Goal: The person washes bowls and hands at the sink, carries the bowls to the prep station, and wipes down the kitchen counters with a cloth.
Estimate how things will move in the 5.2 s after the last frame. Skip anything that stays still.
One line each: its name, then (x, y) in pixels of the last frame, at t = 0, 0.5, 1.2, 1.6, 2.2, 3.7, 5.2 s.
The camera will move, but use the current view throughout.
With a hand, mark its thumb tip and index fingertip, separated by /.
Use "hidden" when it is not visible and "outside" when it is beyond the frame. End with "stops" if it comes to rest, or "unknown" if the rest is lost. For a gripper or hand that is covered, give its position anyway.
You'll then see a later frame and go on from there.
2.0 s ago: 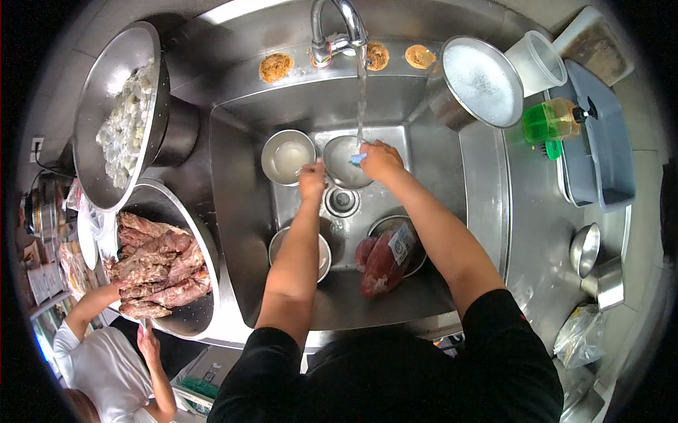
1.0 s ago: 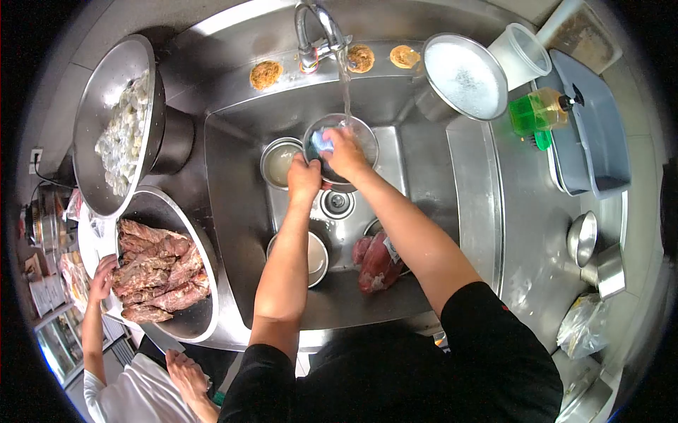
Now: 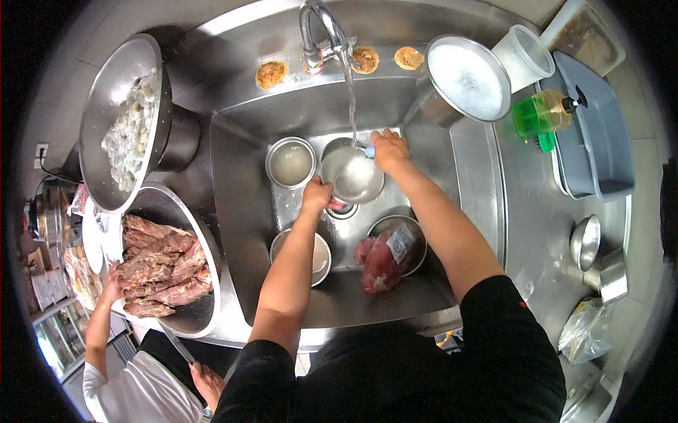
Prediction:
blue sponge: (369, 151) (388, 182) (344, 137) (344, 158) (377, 175) (342, 174) hidden
steel bowl: hidden hidden hidden (292, 175) (296, 177) (340, 151) (327, 140)
steel bowl: (290, 162) (290, 162) (308, 160) (343, 159) (354, 164) stops
steel bowl: (352, 174) (345, 162) stops
left hand: (331, 180)/(329, 181) (294, 173)/(297, 184) (283, 164)/(279, 157) (326, 159)/(326, 150) (283, 184)/(273, 192) (316, 157)/(316, 139) (321, 148)/(328, 154)
right hand: (378, 147)/(376, 138) (389, 184)/(391, 171) (342, 141)/(350, 126) (351, 160)/(343, 152) (381, 177)/(381, 168) (346, 170)/(339, 159) (318, 97)/(319, 102)

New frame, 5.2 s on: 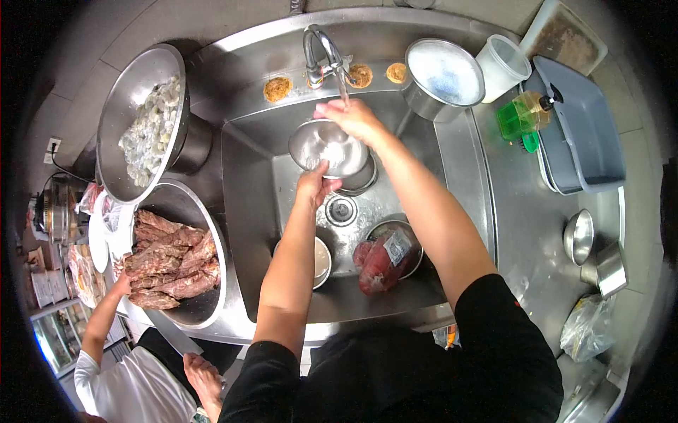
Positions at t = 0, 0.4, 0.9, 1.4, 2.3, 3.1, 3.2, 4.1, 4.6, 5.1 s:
steel bowl: (327, 148) (287, 171) (293, 191) (319, 172) (295, 193) (306, 223) (305, 221) (335, 190) (305, 226) (306, 232)
steel bowl: (358, 177) (348, 167) (346, 166) (314, 138) (367, 187) hidden hidden hidden hidden hidden
steel bowl: (342, 164) (342, 164) (342, 164) (342, 164) (342, 164) (343, 163) (344, 164) (320, 156) hidden hidden
left hand: (322, 155)/(328, 161) (266, 182)/(262, 177) (269, 196)/(262, 190) (292, 157)/(295, 132) (273, 199)/(265, 184) (284, 221)/(278, 207) (280, 220)/(275, 206) (311, 190)/(316, 159) (276, 216)/(271, 210) (281, 226)/(274, 227)
right hand: (319, 108)/(320, 113) (362, 161)/(369, 147) (361, 153)/(363, 150) (325, 141)/(339, 140) (391, 178)/(397, 176) (368, 157)/(375, 151) (370, 158)/(375, 152) (352, 152)/(352, 149) (359, 157)/(367, 149) (357, 154)/(356, 144)

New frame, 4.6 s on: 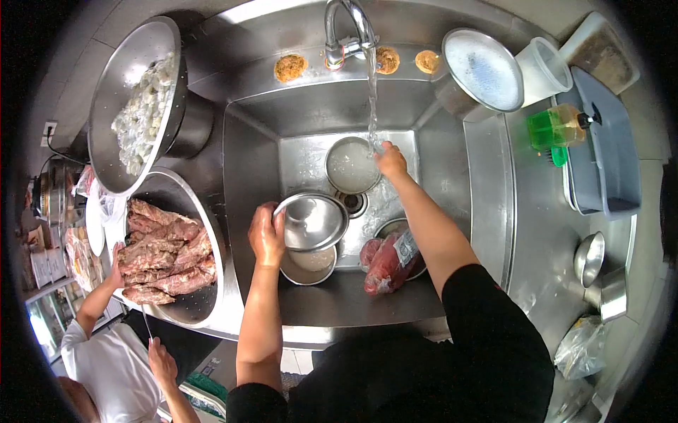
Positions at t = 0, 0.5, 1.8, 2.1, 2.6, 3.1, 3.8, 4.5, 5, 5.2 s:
steel bowl: (312, 222) (313, 228) (361, 215) (351, 209) (315, 232) (303, 242) (337, 235) (314, 239) stops
steel bowl: (353, 165) (354, 163) (374, 146) (351, 155) hidden hidden hidden hidden hidden hidden
steel bowl: hidden hidden (341, 167) (341, 167) (341, 167) (344, 162) (319, 213) hidden hidden hidden
left hand: (281, 210)/(275, 204) (286, 223)/(278, 223) (347, 209)/(345, 206) (333, 204)/(332, 196) (294, 228)/(288, 224) (281, 244)/(271, 242) (315, 231)/(310, 225) (295, 239)/(292, 228) (293, 241)/(289, 233) (293, 240)/(288, 232)
right hand: (375, 148)/(385, 139) (373, 144)/(372, 133) (406, 151)/(410, 150) (386, 156)/(391, 154) (368, 155)/(376, 148) (377, 157)/(379, 157) (365, 176)/(367, 171) (377, 161)/(382, 156) (382, 157)/(386, 154) (372, 154)/(374, 153)

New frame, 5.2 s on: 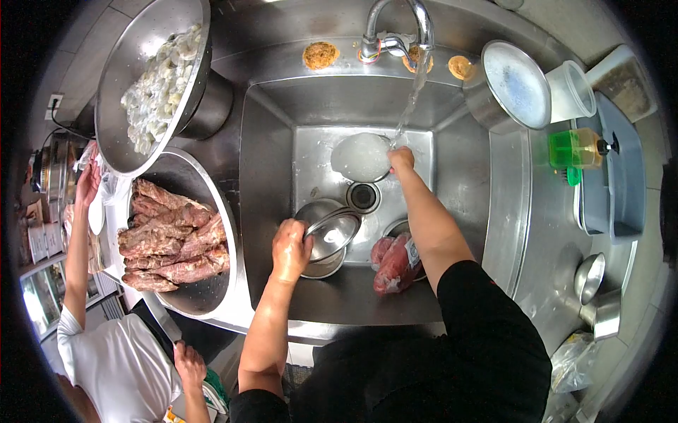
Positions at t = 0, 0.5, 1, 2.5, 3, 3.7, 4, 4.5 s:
steel bowl: (331, 235) (350, 232) (373, 214) (300, 378) (262, 365) (247, 401) (229, 404) (171, 373)
steel bowl: (363, 157) (376, 149) (361, 154) hidden hidden hidden hidden hidden
left hand: (309, 235)/(306, 226) (334, 239)/(331, 232) (341, 196)/(338, 189) (311, 384)/(305, 389) (248, 364)/(242, 358) (256, 409)/(255, 407) (238, 412)/(237, 408) (176, 381)/(175, 377)
right hand: (390, 151)/(393, 150) (402, 147)/(398, 143) (399, 162)/(406, 161) (350, 297)/(355, 265) (317, 341)/(312, 324) (238, 366)/(230, 358) (316, 316)/(319, 310) (223, 322)/(228, 319)

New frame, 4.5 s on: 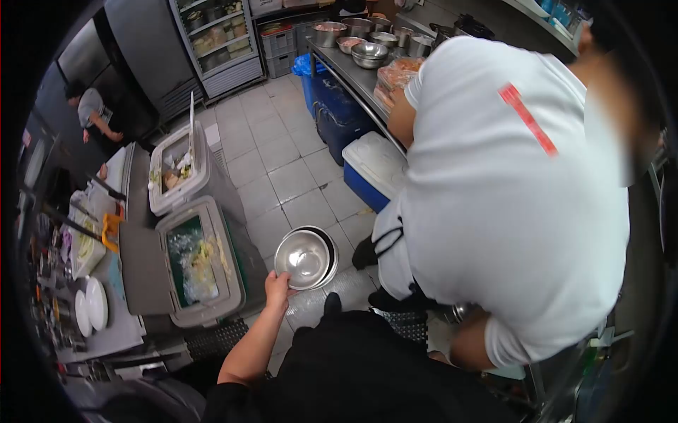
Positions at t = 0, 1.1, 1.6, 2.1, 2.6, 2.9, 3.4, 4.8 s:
steel bowl: (304, 259) (341, 36) (369, 49) (369, 46) (365, 51) stops
white cloth: hidden hidden hidden hidden hidden hidden (514, 109) (548, 212)
left hand: (288, 271)/(288, 266) (329, 42)/(331, 43) (357, 48)/(356, 49) (359, 41)/(363, 43) (365, 41)/(360, 47) (372, 34)/(371, 39) (378, 36)/(378, 38) (310, 89)/(307, 89)
right hand: (419, 302)/(418, 305) (327, 245)/(326, 250) (358, 186)/(356, 190) (387, 55)/(390, 61) (380, 50)/(383, 56) (401, 68)/(403, 73) (489, 96)/(501, 115) (541, 200)/(542, 211)

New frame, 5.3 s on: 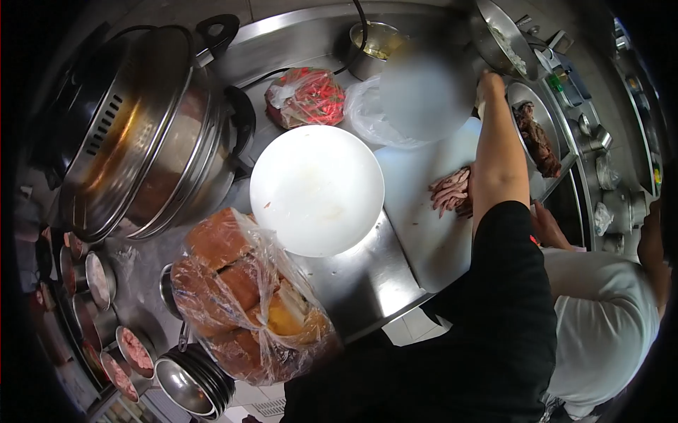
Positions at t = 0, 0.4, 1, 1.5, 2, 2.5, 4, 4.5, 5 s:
white cloth: (480, 104) (496, 66) (85, 370) (108, 394) (126, 299) (133, 299) (157, 269) (147, 285) (157, 259)
small steel pot with spoon: (172, 292) (172, 292) (172, 292) (172, 292) (172, 292) (172, 292) (110, 330) (106, 333) (109, 328)
left hand: (249, 401)/(253, 406) (241, 401)/(244, 404) (206, 415)/(212, 415) (176, 418)/(181, 416) (135, 413)/(138, 411) (106, 395)/(109, 393) (97, 316)/(92, 303) (91, 315)/(88, 304) (94, 308)/(92, 297)
right hand: (481, 64)/(485, 78) (574, 7)/(551, 8) unknown

